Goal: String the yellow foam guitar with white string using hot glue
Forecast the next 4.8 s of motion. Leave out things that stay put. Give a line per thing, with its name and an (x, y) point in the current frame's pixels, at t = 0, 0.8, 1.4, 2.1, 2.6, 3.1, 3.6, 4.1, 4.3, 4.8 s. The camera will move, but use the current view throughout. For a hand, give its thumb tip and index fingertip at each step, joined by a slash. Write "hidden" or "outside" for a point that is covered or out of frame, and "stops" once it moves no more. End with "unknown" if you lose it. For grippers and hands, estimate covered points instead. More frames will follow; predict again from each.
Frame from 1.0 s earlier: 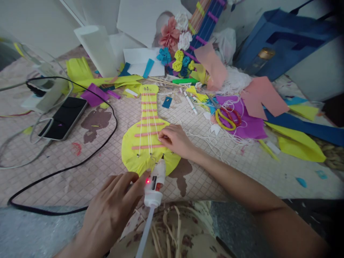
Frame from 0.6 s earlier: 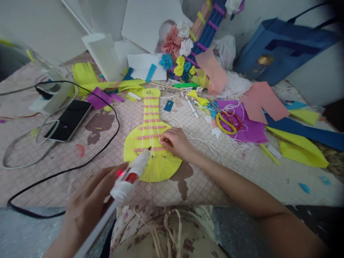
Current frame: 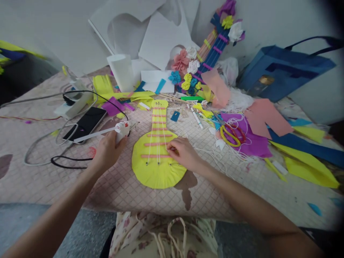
white hot glue gun: (122, 130) (120, 125) stops
white string: (167, 149) (169, 152) (168, 152) (169, 158) (171, 167) (177, 172) (175, 173) (176, 168) (174, 162) (171, 159)
left hand: (126, 139)/(123, 140) (126, 132)/(123, 134) (126, 131)/(121, 128) (135, 166)/(132, 155) (167, 158)/(170, 157) (168, 159)/(171, 159) (169, 189)/(169, 189) (171, 192)/(170, 190) (173, 191)/(171, 189) (174, 190)/(172, 187)
right hand: (169, 150)/(169, 153) (170, 152)/(170, 155) (169, 152)/(170, 155) (170, 158)/(171, 161) (173, 170)/(174, 174) (179, 177)/(182, 181) (177, 181)/(180, 184) (178, 169)/(179, 172) (176, 162)/(175, 163) (169, 153)/(171, 155)

